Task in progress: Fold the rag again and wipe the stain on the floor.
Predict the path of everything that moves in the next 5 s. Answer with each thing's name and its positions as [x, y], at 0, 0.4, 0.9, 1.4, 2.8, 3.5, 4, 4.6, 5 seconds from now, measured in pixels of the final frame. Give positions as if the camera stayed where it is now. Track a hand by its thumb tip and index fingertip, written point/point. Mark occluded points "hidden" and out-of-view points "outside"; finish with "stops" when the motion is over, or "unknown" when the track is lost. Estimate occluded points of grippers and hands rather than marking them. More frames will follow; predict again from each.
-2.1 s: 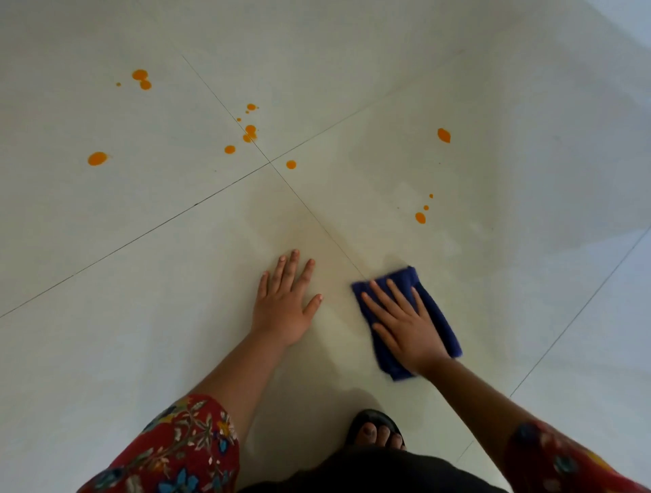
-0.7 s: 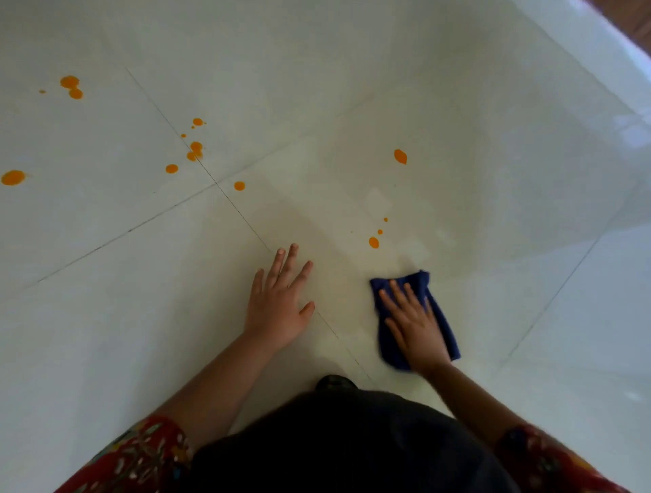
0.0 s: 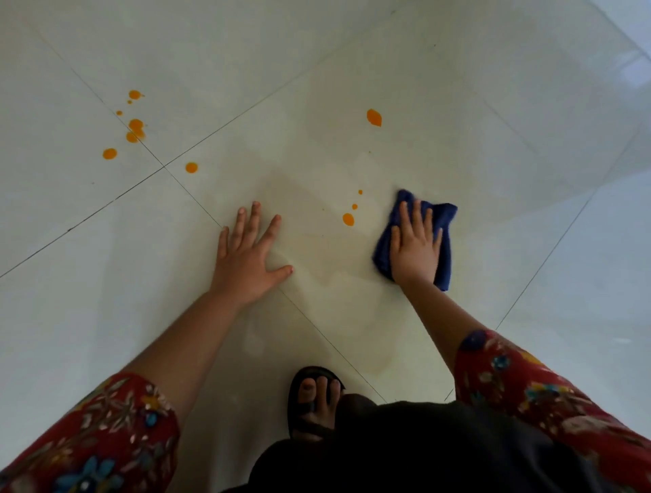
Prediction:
blue cloth rag: [415, 240] [432, 226] [402, 196] [371, 135] [364, 178] [372, 231] [360, 220] [356, 200] [322, 234]
left hand: [292, 267]/[277, 214] [294, 262]/[277, 213] [311, 241]/[287, 183] [312, 243]/[288, 186] [310, 242]/[286, 185] [309, 241]/[286, 181] [274, 254]/[235, 201] [269, 256]/[226, 204] [249, 272]/[209, 218]
right hand: [397, 227]/[407, 204] [413, 212]/[427, 190] [377, 189]/[380, 164] [348, 133]/[343, 116] [337, 182]/[333, 157] [346, 237]/[337, 210] [336, 229]/[324, 206] [328, 204]/[321, 177] [304, 253]/[280, 237]

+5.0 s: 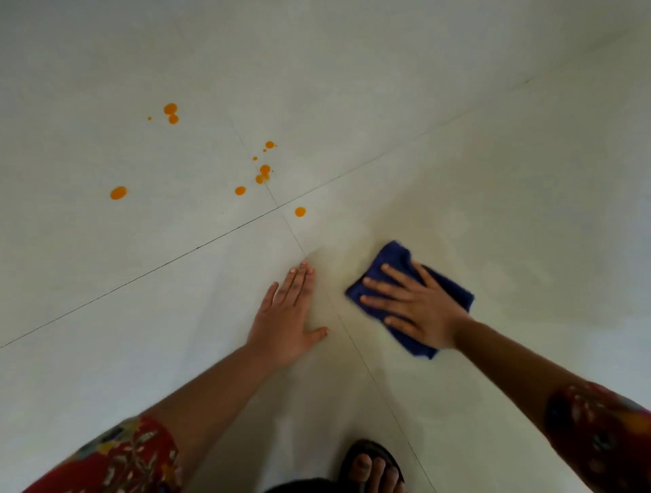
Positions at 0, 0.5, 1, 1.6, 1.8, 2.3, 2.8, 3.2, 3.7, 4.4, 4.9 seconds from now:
blue cloth rag: [409, 299] [361, 281] [332, 270] [295, 237] [278, 252] [263, 246] [269, 210] [286, 182] [299, 149] [243, 153] [241, 131]
left hand: [330, 321]/[306, 262] [284, 302]/[288, 243] [231, 270]/[245, 220] [198, 238]/[206, 202] [209, 233]/[213, 198] [212, 240]/[208, 201] [210, 246]/[205, 197] [204, 212]/[204, 179] [200, 197]/[199, 171] stops
right hand: [386, 314]/[365, 291] [337, 294]/[318, 274] [313, 283]/[295, 252] [263, 242]/[272, 215] [249, 258]/[254, 233] [239, 252]/[243, 228] [248, 206]/[251, 183] [265, 174]/[272, 155] [276, 138]/[286, 120] [220, 155]/[221, 136] [219, 132]/[217, 116]

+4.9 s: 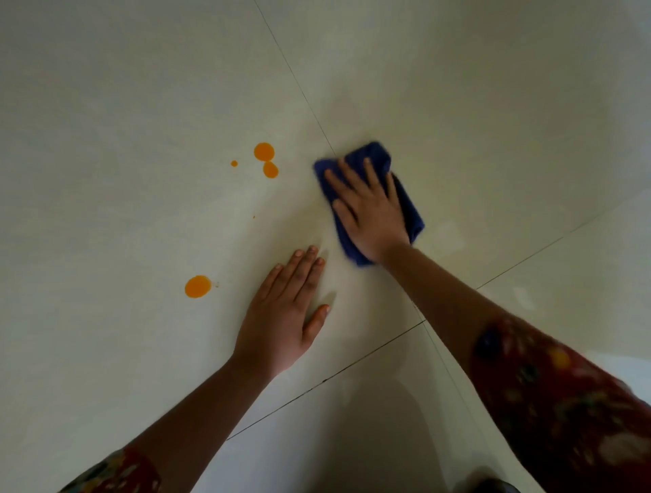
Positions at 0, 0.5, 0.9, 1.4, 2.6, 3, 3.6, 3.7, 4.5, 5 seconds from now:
blue cloth rag: [367, 203] [388, 287] [350, 337] [326, 375] [154, 374] [197, 366] [162, 341] [148, 313] [176, 233] [189, 183]
left hand: [323, 302]/[314, 259] [291, 295]/[296, 261] [262, 320]/[269, 286] [202, 352]/[205, 313] [71, 417]/[57, 372] [72, 421]/[54, 373] [55, 419]/[72, 373] [54, 405]/[71, 359] [133, 309]/[50, 275] [189, 307]/[63, 274]
right hand: [338, 201]/[331, 173] [360, 291]/[344, 262] [324, 349]/[302, 320] [305, 393]/[272, 372] [117, 415]/[76, 393] [149, 386]/[140, 342] [125, 370]/[102, 333] [118, 339]/[89, 305] [150, 263]/[121, 238] [161, 202]/[139, 172]

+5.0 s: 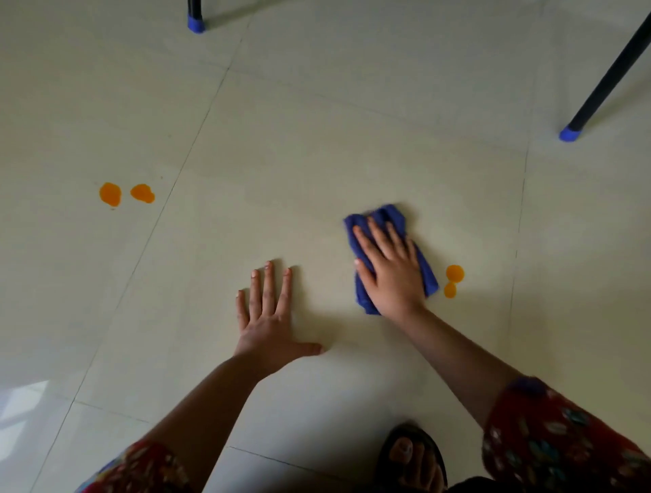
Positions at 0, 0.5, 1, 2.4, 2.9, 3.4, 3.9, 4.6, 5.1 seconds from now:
blue cloth rag: [389, 259] [392, 268] [442, 287] [498, 329] [434, 268] [316, 220] [230, 137] [116, 183] [144, 215]
left hand: [329, 346]/[282, 266] [353, 354]/[323, 264] [354, 365]/[328, 268] [355, 364]/[326, 268] [337, 310]/[318, 265] [165, 268]/[142, 243] [110, 270]/[78, 249] [112, 273]/[73, 260] [109, 275]/[76, 261]
right hand: [361, 258]/[363, 228] [361, 267]/[364, 237] [408, 277]/[420, 249] [461, 323]/[464, 290] [404, 272]/[399, 242] [290, 243]/[269, 214] [200, 142]/[198, 120] [91, 202]/[67, 187] [122, 237]/[95, 218]

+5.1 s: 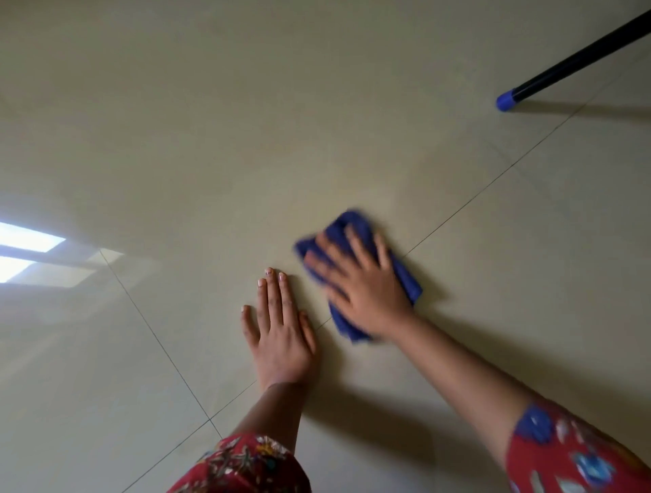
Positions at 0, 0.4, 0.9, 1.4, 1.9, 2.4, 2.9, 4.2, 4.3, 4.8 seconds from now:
blue cloth rag: [357, 274] [372, 246] [289, 238] [442, 205] [438, 251] [420, 296] [456, 305] outside outside [475, 395]
left hand: [296, 313]/[276, 279] [298, 314]/[276, 278] [297, 313]/[272, 279] [299, 314]/[275, 274] [264, 372]/[229, 332] [308, 404]/[273, 359] [435, 448]/[400, 372] outside/[433, 442] outside/[399, 430] [309, 484]/[299, 436]
right hand: [327, 284]/[313, 250] [339, 250]/[333, 215] [264, 258]/[242, 237] [414, 190]/[432, 164] [403, 246]/[407, 217] [387, 297]/[379, 261] [424, 301]/[420, 264] outside/[616, 490] outside/[564, 462] [442, 392]/[444, 349]

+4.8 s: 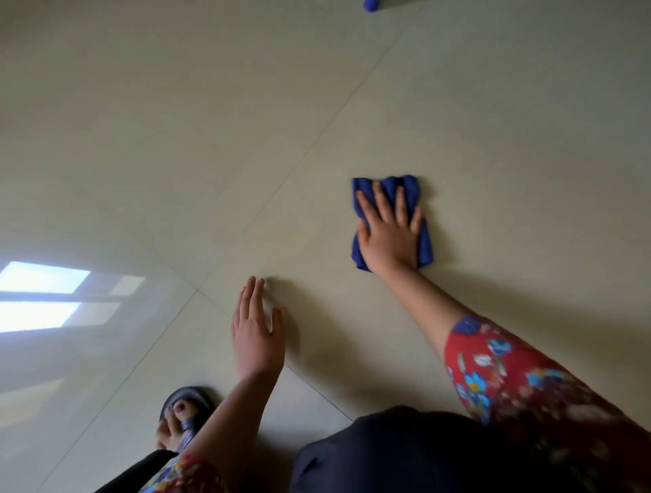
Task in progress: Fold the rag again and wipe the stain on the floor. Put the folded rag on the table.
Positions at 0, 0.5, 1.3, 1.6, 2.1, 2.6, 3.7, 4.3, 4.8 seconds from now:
blue cloth rag: [391, 223] [442, 298] [513, 314] [507, 272] [571, 137] hidden hidden hidden hidden
left hand: [274, 308]/[261, 280] [293, 319]/[289, 289] [437, 307]/[438, 293] [496, 262]/[469, 267] [567, 95]/[558, 110] unknown
right hand: [362, 225]/[362, 200] [410, 301]/[402, 269] [503, 292]/[501, 272] [482, 232]/[499, 242] [629, 29]/[528, 74] unknown

